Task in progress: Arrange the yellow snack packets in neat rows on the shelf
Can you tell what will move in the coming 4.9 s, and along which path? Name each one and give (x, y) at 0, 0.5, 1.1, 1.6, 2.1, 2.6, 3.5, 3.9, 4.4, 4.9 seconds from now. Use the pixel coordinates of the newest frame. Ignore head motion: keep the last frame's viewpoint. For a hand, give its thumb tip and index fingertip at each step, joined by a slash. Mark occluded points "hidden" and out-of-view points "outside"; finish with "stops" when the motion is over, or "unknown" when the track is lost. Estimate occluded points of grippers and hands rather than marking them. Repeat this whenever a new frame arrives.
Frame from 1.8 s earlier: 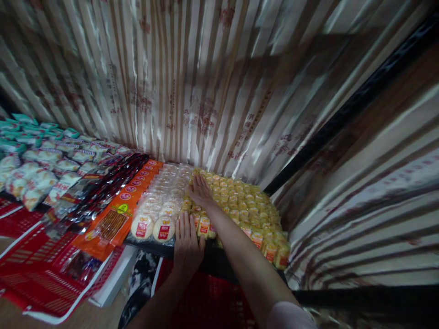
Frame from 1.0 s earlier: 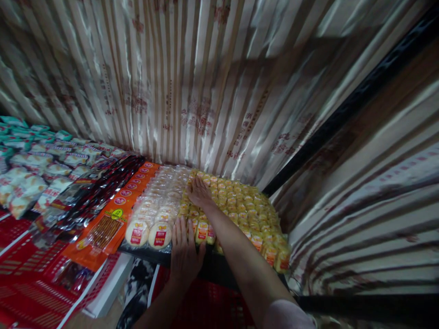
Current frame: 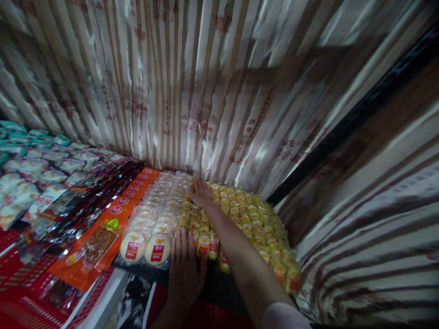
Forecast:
left hand: (199, 254)/(192, 234) (199, 254)/(192, 234) (202, 257)/(200, 236) (200, 261)/(209, 246) (208, 264)/(214, 247) (226, 271)/(230, 251) (224, 269)/(229, 249) (225, 270)/(231, 251) (226, 272)/(231, 252) (227, 277)/(233, 258)
right hand: (191, 186)/(196, 180) (188, 184)/(193, 178) (220, 187)/(222, 184) (204, 203)/(206, 194) (221, 198)/(220, 190) (210, 198)/(211, 188) (202, 190)/(206, 183) (218, 189)/(221, 185) (216, 191)/(219, 185) (214, 199)/(216, 191)

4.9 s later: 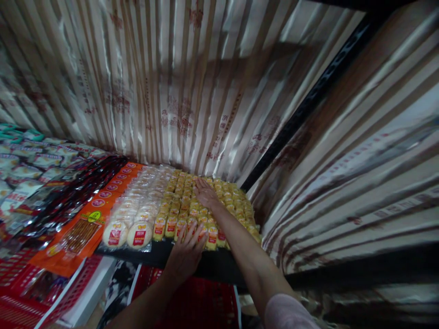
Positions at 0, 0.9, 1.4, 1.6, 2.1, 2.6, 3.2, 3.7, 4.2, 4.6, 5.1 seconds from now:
left hand: (203, 250)/(208, 234) (201, 248)/(208, 234) (202, 250)/(207, 234) (202, 249)/(207, 234) (202, 255)/(212, 244) (217, 265)/(223, 246) stops
right hand: (194, 187)/(197, 181) (200, 183)/(205, 179) (195, 188)/(200, 182) (209, 184)/(212, 178) (225, 243)/(222, 226) (205, 209)/(208, 197) (199, 194)/(203, 186) (200, 191)/(204, 184) (200, 184)/(204, 180) (209, 185)/(214, 181) (231, 187)/(233, 183)

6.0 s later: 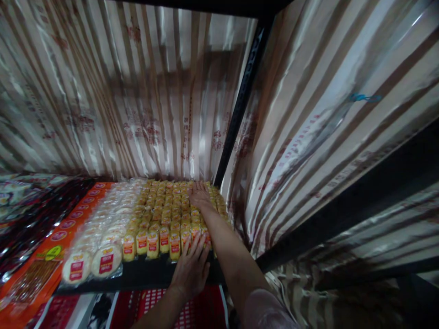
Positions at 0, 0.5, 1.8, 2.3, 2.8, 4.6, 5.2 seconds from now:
right hand: (189, 189)/(194, 183) (192, 189)/(197, 183) (201, 196)/(210, 190) (194, 198)/(201, 190) (187, 201)/(192, 191) (136, 211)/(140, 199) (209, 259)/(214, 238)

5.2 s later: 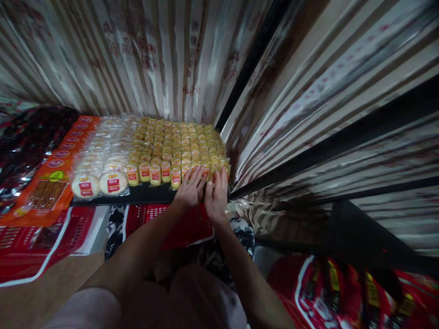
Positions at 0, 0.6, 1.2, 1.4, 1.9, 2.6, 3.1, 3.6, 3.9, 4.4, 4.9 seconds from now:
yellow snack packet with red label: (225, 170) (225, 170) (225, 170) (225, 170) (225, 170) (225, 170) (225, 170) (223, 174) (223, 167) (223, 166) (195, 185)
right hand: (212, 183)/(216, 170) (219, 186)/(227, 172) (217, 191)/(219, 177) (216, 191)/(218, 177) (208, 193)/(209, 180) (149, 194)/(145, 179) (150, 195)/(143, 181) (209, 185)/(214, 171) (221, 178)/(229, 163) (220, 177)/(231, 163) (193, 193)/(201, 179)

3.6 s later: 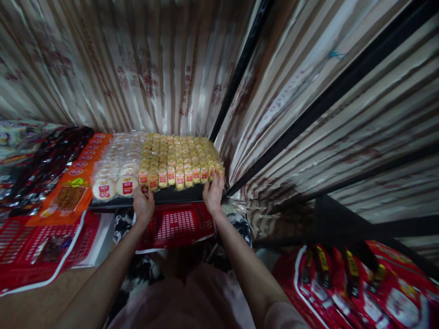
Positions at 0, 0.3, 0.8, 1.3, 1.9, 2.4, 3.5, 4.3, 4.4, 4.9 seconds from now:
yellow snack packet with red label: (219, 175) (218, 170) (219, 169) (196, 185) (196, 185) (204, 179) (197, 178) (198, 176) (197, 175) (198, 179)
left hand: (149, 189)/(146, 185) (152, 192)/(153, 191) (151, 192)/(153, 191) (159, 197)/(163, 193) (178, 194)/(183, 190) (181, 198)/(187, 194) (182, 197)/(188, 194) (179, 191)/(185, 184) (179, 192)/(185, 185) (185, 196)/(192, 185)
right hand: (209, 183)/(211, 171) (217, 178)/(223, 165) (216, 176)/(224, 164) (195, 190)/(201, 178) (195, 191)/(201, 183) (201, 183)/(208, 178) (199, 181)/(201, 183) (200, 183)/(203, 177) (199, 182)/(200, 176) (175, 157)/(174, 149)

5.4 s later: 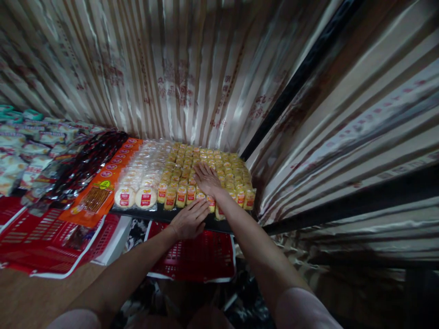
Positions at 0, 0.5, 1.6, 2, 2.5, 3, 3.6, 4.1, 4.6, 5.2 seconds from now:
left hand: (203, 224)/(211, 211) (207, 226)/(213, 210) (209, 228)/(213, 211) (208, 227)/(212, 212) (207, 227)/(212, 211) (205, 216)/(210, 201) (233, 189)/(230, 178) (238, 189)/(235, 178) (248, 188)/(244, 179) (252, 187)/(246, 177)
right hand: (194, 175)/(194, 167) (184, 172)/(185, 163) (170, 170)/(171, 161) (169, 171)/(170, 161) (196, 168)/(199, 154) (222, 214)/(236, 203) (224, 209)/(239, 203) (231, 209)/(245, 203) (232, 207)/(245, 202) (235, 208)/(247, 201)

